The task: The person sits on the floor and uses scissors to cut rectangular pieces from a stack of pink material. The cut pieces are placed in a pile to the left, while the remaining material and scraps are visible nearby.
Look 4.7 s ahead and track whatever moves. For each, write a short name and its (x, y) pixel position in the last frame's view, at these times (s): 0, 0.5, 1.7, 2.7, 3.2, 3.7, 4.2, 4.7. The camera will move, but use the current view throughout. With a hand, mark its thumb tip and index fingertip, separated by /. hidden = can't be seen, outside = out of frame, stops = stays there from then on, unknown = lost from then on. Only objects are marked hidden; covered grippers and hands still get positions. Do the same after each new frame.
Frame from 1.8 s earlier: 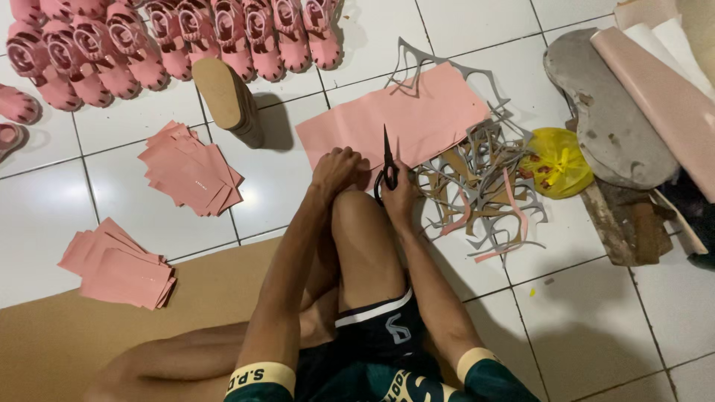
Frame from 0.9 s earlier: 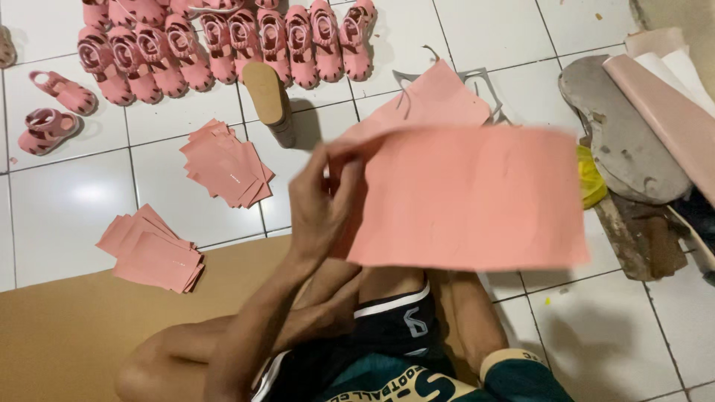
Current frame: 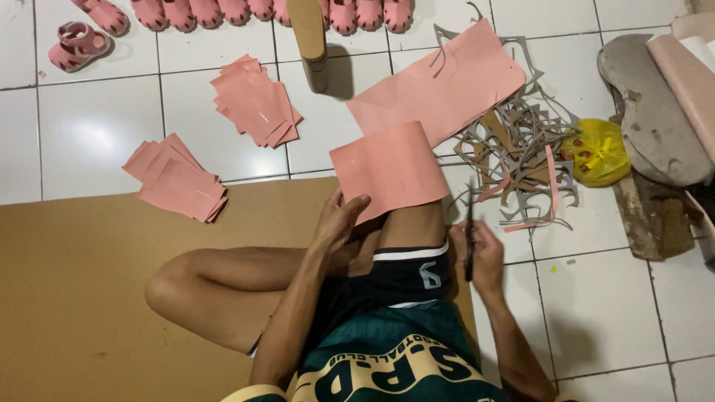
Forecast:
black scissors: (469, 237) (395, 244) (389, 224) (372, 208) (363, 198) (337, 211) (360, 207) (372, 224)
large pink sheet: (389, 171) (379, 170) (378, 179) (382, 184) (400, 173) stops
small pink rectangular piece: hidden hidden hidden hidden (334, 217) (318, 247) (201, 175) (185, 189)
left hand: (364, 197)/(364, 182) (353, 202)/(351, 176) (354, 198)/(348, 183) (346, 192)/(340, 187) (332, 203)/(334, 200) (297, 237)/(294, 246) (195, 203)/(191, 197) (318, 189)/(309, 182)
right hand: (456, 231)/(457, 228) (389, 246)/(381, 249) (383, 230)/(384, 246) (363, 216)/(370, 230) (342, 215)/(353, 205) (324, 237)/(327, 221) (347, 227)/(351, 215) (357, 241)/(361, 230)

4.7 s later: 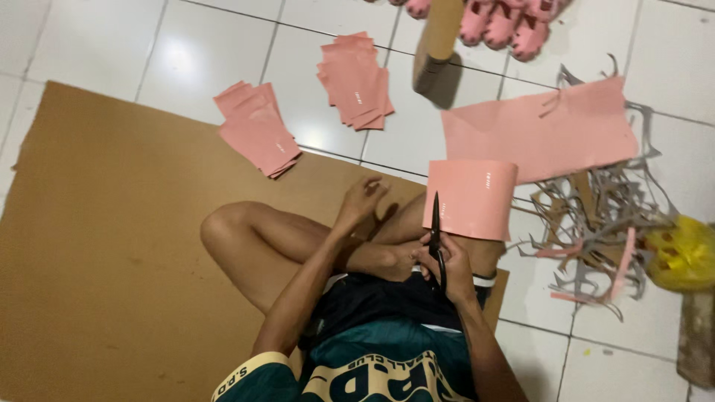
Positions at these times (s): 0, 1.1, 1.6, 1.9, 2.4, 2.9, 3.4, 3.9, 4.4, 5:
black scissors: (436, 241) (458, 281) (459, 267) (460, 265) (463, 248) (466, 239) (465, 225) (500, 231) (499, 231) (454, 217)
large pink sheet: (470, 199) (471, 193) (469, 197) (470, 198) (467, 196) (466, 200) (497, 203) (487, 200) (486, 199) (451, 134)
small pink rectangular piece: hidden hidden hidden hidden hidden hidden (471, 220) (383, 97) stops
left hand: (389, 186)/(380, 175) (453, 214)/(447, 203) (453, 220)/(448, 207) (454, 224)/(448, 215) (452, 206)/(444, 200) (448, 213)/(440, 207) (446, 220)/(442, 208) (382, 111)/(346, 106) (469, 209)/(466, 198) (427, 154)/(417, 150)
right hand: (415, 251)/(422, 242) (457, 280)/(438, 282) (454, 270)/(439, 270) (449, 266)/(441, 278) (457, 247)/(445, 260) (460, 237)/(452, 258) (463, 223)/(454, 246) (512, 223)/(483, 220) (514, 225)/(483, 226) (447, 226)/(437, 219)

